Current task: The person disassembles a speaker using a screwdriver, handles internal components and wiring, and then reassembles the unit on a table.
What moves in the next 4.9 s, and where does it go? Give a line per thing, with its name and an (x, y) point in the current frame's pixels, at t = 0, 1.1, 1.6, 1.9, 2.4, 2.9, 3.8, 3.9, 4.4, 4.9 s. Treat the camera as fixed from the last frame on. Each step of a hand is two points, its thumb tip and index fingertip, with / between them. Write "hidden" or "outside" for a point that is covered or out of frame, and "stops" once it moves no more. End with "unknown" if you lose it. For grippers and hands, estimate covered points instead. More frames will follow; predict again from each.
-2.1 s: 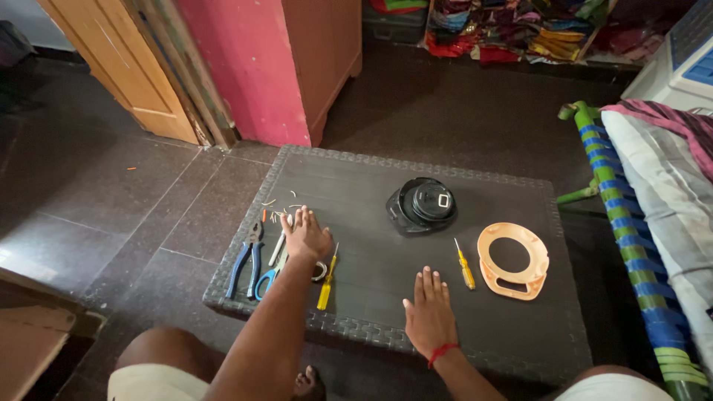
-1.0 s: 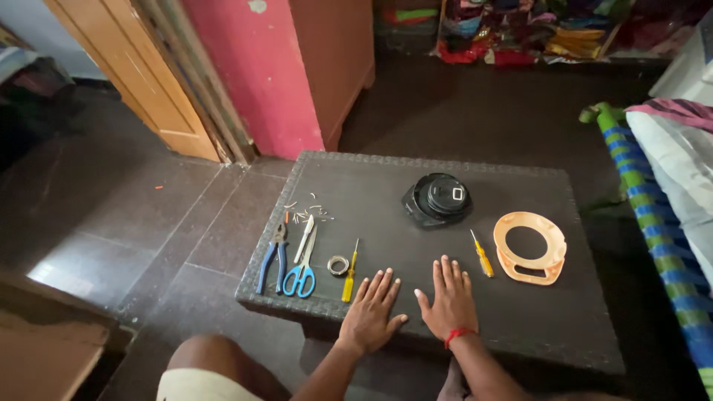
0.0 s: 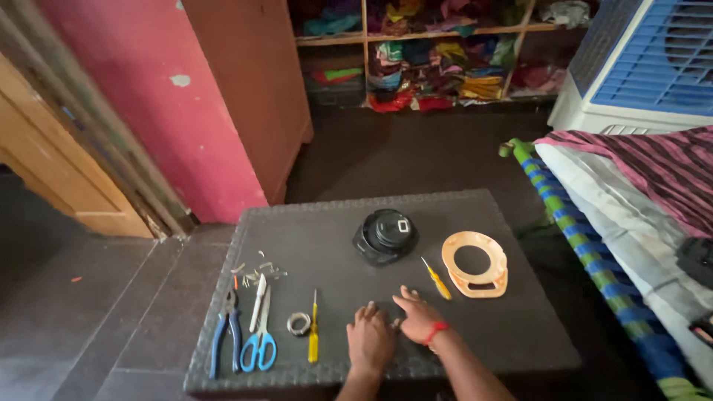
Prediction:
small amber-handled screwdriver: (437, 281) (455, 250) (425, 245) (370, 259) (313, 301) (310, 294) (391, 260) (401, 258) (441, 256) (427, 253)
long yellow screwdriver: (314, 332) (314, 332) (314, 332) (314, 332) (314, 332) (297, 329) (285, 325) stops
roll of tape: (299, 323) (299, 323) (299, 323) (299, 323) (299, 323) (286, 309) (298, 313) (299, 313) (306, 315) (306, 315)
black plastic casing half: (381, 242) (381, 242) (381, 242) (381, 242) (381, 242) (381, 242) (381, 242) (381, 242) (381, 242) (380, 272)
black round socket plate with terminals: (394, 229) (394, 229) (394, 229) (394, 229) (394, 229) (394, 229) (394, 229) (394, 229) (394, 229) (386, 261)
peach plastic cover with handle: (475, 264) (483, 261) (465, 241) stops
left hand: (394, 328)/(385, 317) (383, 290)/(365, 261) (386, 307)/(357, 273) (372, 304)/(338, 276) (296, 322)/(286, 315) (279, 309)/(272, 303) (307, 294)/(302, 281) (331, 282)/(321, 266) (409, 289)/(395, 248) (386, 274)/(380, 277)
right hand: (394, 322)/(398, 297) (452, 264)/(468, 250) (427, 259)/(432, 245) (371, 268)/(371, 270) (308, 324)/(331, 326) (312, 312)/(309, 312) (391, 274)/(398, 277) (399, 272)/(407, 274) (433, 272)/(444, 270) (419, 270)/(427, 266)

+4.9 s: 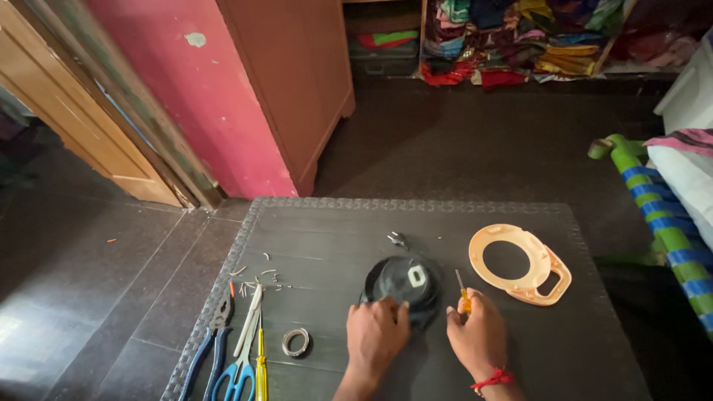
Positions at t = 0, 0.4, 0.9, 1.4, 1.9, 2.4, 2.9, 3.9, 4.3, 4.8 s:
small amber-handled screwdriver: (465, 297) (454, 299) (438, 300) (437, 304) (439, 303) (453, 298) (478, 300) (459, 289) (441, 280) (433, 278)
black plastic casing half: (399, 295) (383, 325) (386, 330) (383, 331) (396, 343) (405, 327) (421, 290) (406, 272) (397, 257) (348, 235)
black round socket plate with terminals: (408, 281) (394, 306) (396, 311) (395, 313) (392, 310) (349, 269) (350, 273) (370, 344) (368, 340) (374, 338)
dark purple plastic ring: hidden hidden hidden hidden hidden (346, 266) (350, 272) (369, 342) (367, 338) (375, 335)
black power cord with plug: (401, 247) (395, 268) (396, 270) (396, 273) (397, 269) hidden hidden (372, 307) stops
left hand: (404, 307)/(395, 308) (424, 340)/(390, 274) (424, 349)/(393, 283) (412, 342)/(397, 282) (408, 335)/(390, 285) (324, 266)/(349, 253) (323, 265)/(364, 252) (369, 330)/(353, 330) (360, 327)/(348, 316) (359, 318)/(353, 314)
right hand: (450, 307)/(462, 304) (443, 309)/(452, 311) (423, 317)/(437, 313) (422, 323)/(437, 313) (431, 317)/(440, 315) (448, 318)/(450, 315) (458, 307)/(459, 311) (434, 297)/(441, 297) (417, 283)/(426, 271) (420, 283)/(418, 278)

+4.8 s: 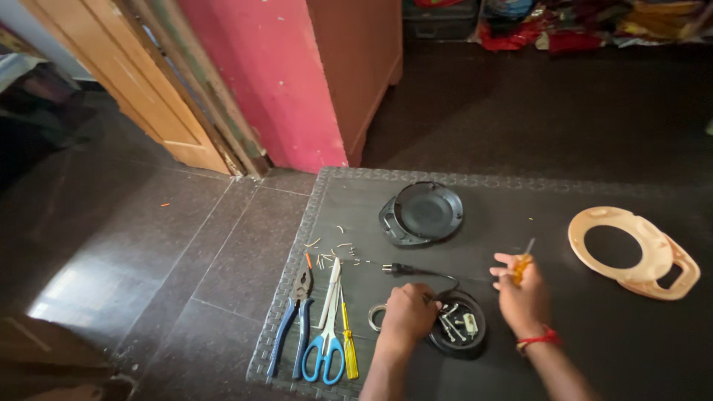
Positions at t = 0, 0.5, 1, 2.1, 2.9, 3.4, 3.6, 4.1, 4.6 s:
small amber-handled screwdriver: (521, 265) (615, 342) (621, 382) (611, 319) (589, 318) (559, 326) (561, 325) (576, 319) (570, 317)
black round socket plate with terminals: (457, 324) (517, 335) (552, 337) (538, 323) (516, 318) (523, 331) (525, 332) (528, 331) (521, 343)
dark purple plastic ring: (458, 322) (519, 333) (554, 334) (537, 313) (515, 312) (530, 330) (534, 332) (541, 325) (543, 316)
black power cord with plug: (452, 288) (486, 297) (511, 309) (532, 348) (512, 348) (499, 339) (500, 340) (516, 355) (519, 355)
left hand: (440, 303)/(432, 298) (491, 314)/(482, 307) (505, 329)/(491, 280) (529, 317)/(514, 297) (492, 299)/(487, 287) (504, 298)/(505, 292) (511, 301)/(509, 294) (510, 299)/(498, 280) (514, 311)/(518, 284)
right hand: (505, 270)/(504, 264) (594, 348)/(599, 344) (589, 379)/(594, 382) (569, 319)/(585, 323) (550, 317)/(567, 330) (537, 327)/(544, 321) (543, 326)/(543, 319) (556, 316)/(561, 314) (553, 326)/(548, 309)

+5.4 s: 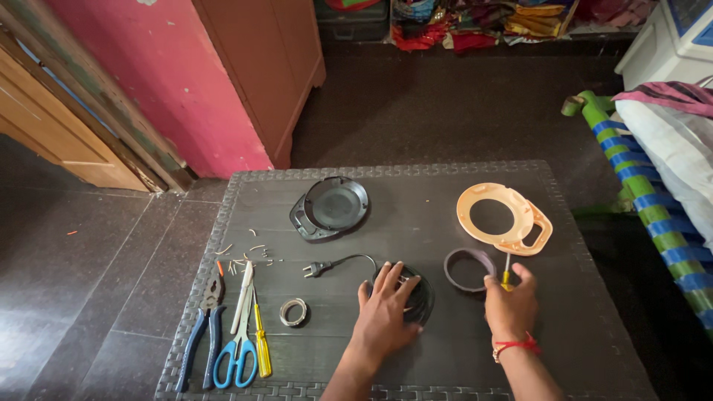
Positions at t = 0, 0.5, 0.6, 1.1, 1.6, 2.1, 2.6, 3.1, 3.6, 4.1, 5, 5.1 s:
small amber-handled screwdriver: (506, 276) (433, 280) (394, 270) (359, 282) (328, 293) (301, 303) stops
roll of tape: (293, 312) (293, 312) (293, 312) (293, 312) (263, 305) stops
black round socket plate with terminals: (405, 293) (402, 297) (401, 298) (397, 303) (413, 289) (410, 288) (430, 282) (377, 262) (362, 254) (404, 283) (382, 290) (383, 293)
dark purple plastic ring: (470, 270) (443, 266) stops
black power cord with plug: (419, 301) (357, 265) (357, 265) (376, 302) (389, 292) (382, 290) (407, 314) (408, 299) (396, 296) (361, 299) stops
left hand: (421, 330)/(418, 277) (423, 286)/(410, 260) (407, 275)/(389, 246) (345, 298)/(325, 282) (298, 292)/(288, 262) (384, 304)/(372, 296) (415, 314)/(390, 262) (368, 262)/(388, 255) (344, 253)/(381, 255) (396, 270)/(408, 296) (355, 259)/(374, 274) (354, 263)/(376, 273)
right hand: (490, 278)/(515, 264) (433, 290)/(445, 253) (402, 297)/(415, 256) (392, 308)/(389, 288) (410, 300)/(406, 286) (400, 305)/(412, 277) (454, 268)/(434, 269) (437, 274)/(432, 279) (414, 285)/(435, 275) (421, 282)/(423, 262) (411, 292)/(412, 288) (408, 294)/(408, 284)

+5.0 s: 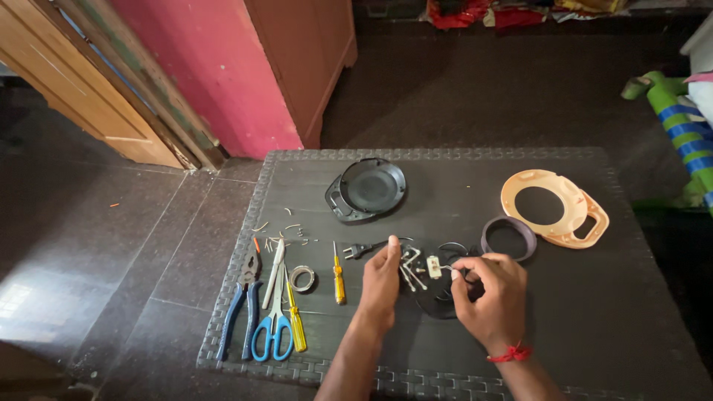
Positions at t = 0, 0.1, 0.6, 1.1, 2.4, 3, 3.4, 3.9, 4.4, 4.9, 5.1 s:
black round socket plate with terminals: (421, 271) (422, 274) (413, 283) (415, 280) (417, 278) (414, 271) (420, 272) (417, 270) (427, 308) (427, 308) (416, 293)
left hand: (394, 237)/(412, 254) (393, 242)/(415, 253) (374, 246)/(396, 254) (371, 245)/(400, 258) (406, 244)/(413, 256) (402, 244)/(411, 249) (408, 246)/(416, 249) (401, 244)/(411, 249) (437, 267)/(442, 270) (422, 259)/(426, 261) (402, 247)/(405, 253)
right hand: (455, 273)/(456, 269) (452, 275)/(453, 265) (432, 285)/(440, 278) (440, 275)/(443, 278) (465, 270)/(466, 277) (430, 287)/(436, 275) (440, 278)/(444, 272) (457, 270)/(464, 267) (453, 271)/(459, 265) (453, 272)/(454, 270) (429, 287)/(444, 293)

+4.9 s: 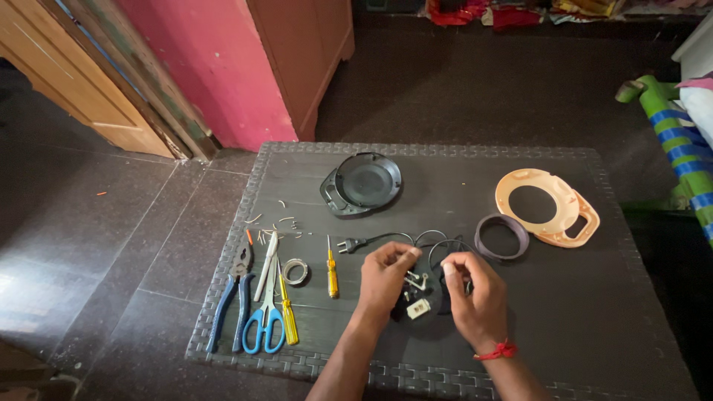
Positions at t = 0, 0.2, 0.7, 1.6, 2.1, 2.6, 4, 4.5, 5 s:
black round socket plate with terminals: (417, 296) (408, 287) (407, 270) (379, 290) (375, 284) hidden (350, 273) stops
black power cord with plug: (442, 254) (442, 254) (442, 254) (442, 254) (442, 254) (454, 272) (456, 292) outside outside
left hand: (415, 253)/(418, 256) (394, 242)/(397, 247) (359, 236)/(361, 242) (360, 250)/(357, 256) (369, 275)/(354, 260) (367, 262)/(361, 241) (399, 279)/(411, 253) outside outside
right hand: (446, 266)/(447, 265) (421, 282)/(436, 288) (429, 269)/(430, 272) (397, 279)/(402, 294) (392, 290)/(392, 259) (479, 260)/(499, 240) (584, 264)/(619, 236) outside outside

